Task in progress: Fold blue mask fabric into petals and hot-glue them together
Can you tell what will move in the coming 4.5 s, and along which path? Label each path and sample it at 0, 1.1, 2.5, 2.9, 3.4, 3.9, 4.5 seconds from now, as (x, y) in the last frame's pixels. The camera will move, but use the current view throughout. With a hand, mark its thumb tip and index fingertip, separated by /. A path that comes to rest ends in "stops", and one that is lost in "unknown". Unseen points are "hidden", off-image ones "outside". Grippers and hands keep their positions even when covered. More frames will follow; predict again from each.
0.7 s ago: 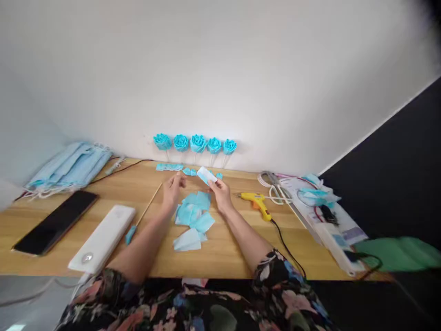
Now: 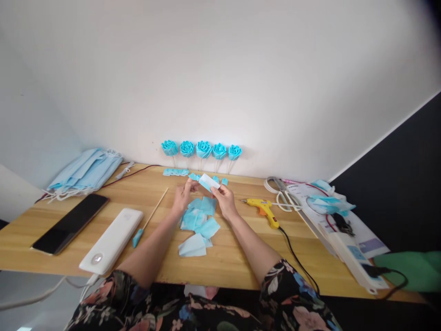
blue and white mask fabric piece: (209, 183) (207, 182) (206, 188) (202, 184) (203, 183) (197, 182) (198, 184)
left hand: (190, 179)/(200, 185) (192, 179)/(200, 185) (204, 190)/(202, 196) (201, 186)/(200, 191) (201, 185)/(200, 187) (198, 184)/(195, 188) (202, 187)/(198, 192)
right hand: (211, 187)/(212, 189) (211, 187)/(211, 190) (215, 183)/(210, 183) (208, 189)/(207, 180) (207, 189)/(208, 180) (209, 192)/(205, 181) (206, 191)/(205, 191)

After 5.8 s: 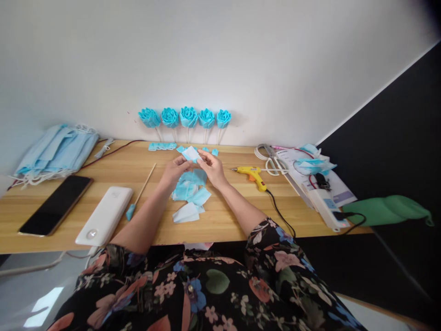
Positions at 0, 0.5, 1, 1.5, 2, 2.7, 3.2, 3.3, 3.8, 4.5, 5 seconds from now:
blue and white mask fabric piece: (192, 154) (194, 154) (197, 160) (198, 164) (194, 166) stops
right hand: (197, 160)/(196, 151) (196, 161)/(195, 157) (201, 156)/(198, 154) (200, 158)/(200, 155) (199, 161)/(199, 159) (200, 160)/(198, 159) (199, 163)/(196, 162) (199, 163)/(196, 162) (200, 160)/(195, 158) (196, 163)/(193, 155) (197, 163)/(194, 155)

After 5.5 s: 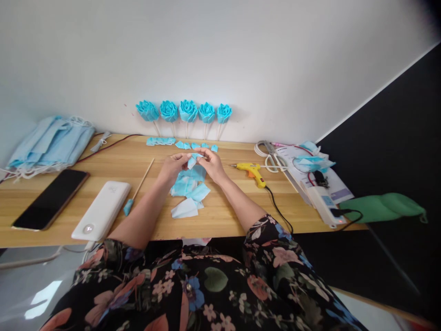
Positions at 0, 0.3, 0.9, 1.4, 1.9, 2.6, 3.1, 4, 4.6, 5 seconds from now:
blue and white mask fabric piece: (193, 161) (193, 161) (192, 160) (192, 160) (195, 157) (196, 156) (194, 156) (183, 146) (185, 147) (190, 155)
yellow hot glue gun: (250, 169) (250, 169) (250, 169) (250, 169) (250, 169) (250, 169) (250, 169) (251, 171) (252, 149) (248, 149)
left hand: (193, 155)/(188, 164) (193, 154)/(188, 165) (192, 154)/(190, 160) (192, 154)/(190, 159) (189, 150)/(187, 159) (191, 153)/(189, 159) (196, 159)/(193, 160) (184, 147)/(181, 152) (185, 148)/(183, 151) (190, 157)/(187, 161)
right hand: (197, 158)/(194, 150) (197, 158)/(193, 151) (195, 159)/(191, 152) (193, 161)/(190, 150) (197, 157)/(196, 146) (197, 157)/(196, 145) (196, 159)/(195, 146) (257, 179)/(262, 183) (253, 162)/(251, 157) (251, 150)/(243, 154)

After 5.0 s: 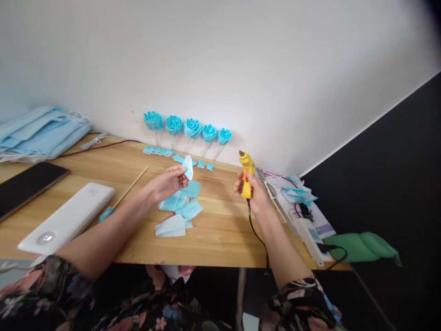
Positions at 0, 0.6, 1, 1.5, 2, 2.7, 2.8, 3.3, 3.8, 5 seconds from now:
blue and white mask fabric piece: (188, 167) (195, 175) (196, 176) (196, 178) (197, 179) (197, 179) (197, 179) (190, 169) (189, 167) (194, 173)
yellow hot glue gun: (247, 169) (230, 175) (225, 179) (225, 180) (226, 179) (229, 177) (229, 178) (224, 181) (221, 182) (225, 179)
left hand: (188, 169)/(184, 173) (194, 176)/(189, 179) (195, 178)/(191, 182) (196, 178)/(192, 183) (197, 179)/(192, 184) (196, 179)/(191, 184) (196, 179)/(191, 183) (190, 170)/(184, 175) (189, 169)/(183, 173) (193, 172)/(186, 178)
right hand: (249, 171)/(240, 175) (236, 181)/(222, 188) (227, 187)/(217, 193) (226, 187)/(217, 193) (226, 185)/(219, 194) (228, 184)/(222, 194) (227, 186)/(223, 194) (226, 187)/(218, 198) (223, 188)/(219, 199) (226, 186)/(219, 194)

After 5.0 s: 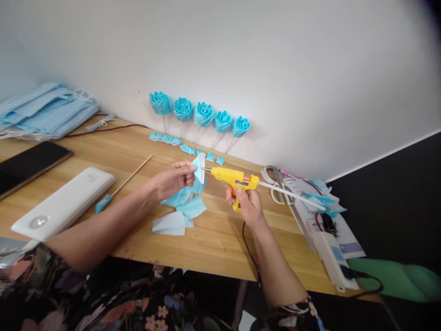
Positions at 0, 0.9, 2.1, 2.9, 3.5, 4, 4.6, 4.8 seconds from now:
left hand: (198, 167)/(189, 172) (199, 169)/(190, 175) (201, 174)/(193, 181) (199, 171)/(192, 177) (198, 165)/(185, 172) stops
right hand: (236, 187)/(226, 194) (246, 186)/(232, 193) (237, 188)/(227, 195) (240, 190)/(231, 195) (233, 191)/(226, 199) (231, 190)/(228, 201) (230, 192)/(228, 203) (228, 193)/(227, 204)

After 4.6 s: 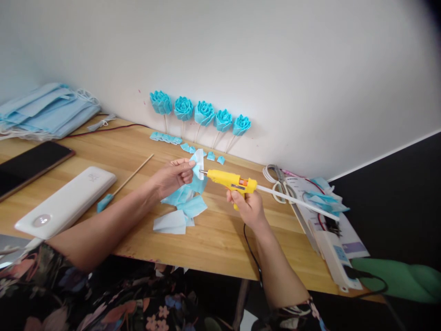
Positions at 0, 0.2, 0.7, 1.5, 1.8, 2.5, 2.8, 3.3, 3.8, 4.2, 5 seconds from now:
blue and white mask fabric piece: (198, 164) (199, 166) (195, 162) (203, 172) (204, 175) (199, 168) (198, 166) (199, 166) (199, 166) (199, 166) (196, 160)
yellow hot glue gun: (232, 183) (231, 184) (233, 183) (238, 178) (236, 179) (240, 179) (237, 179) (235, 180) (235, 180) (234, 181) (247, 181)
left hand: (198, 162)/(186, 171) (200, 165)/(185, 173) (196, 160)/(182, 170) (202, 170)/(191, 176) (203, 172)/(192, 177) (200, 168)/(187, 171) (199, 167)/(186, 170) (200, 166)/(186, 171) (200, 166)/(186, 172) (200, 166)/(186, 173) (197, 163)/(185, 168)
right hand: (231, 191)/(229, 202) (229, 192)/(228, 202) (234, 192)/(222, 195) (239, 186)/(230, 193) (236, 187)/(228, 195) (241, 186)/(229, 190) (238, 187)/(226, 194) (235, 187)/(227, 197) (235, 188)/(229, 198) (232, 189)/(229, 199) (249, 176)/(246, 191)

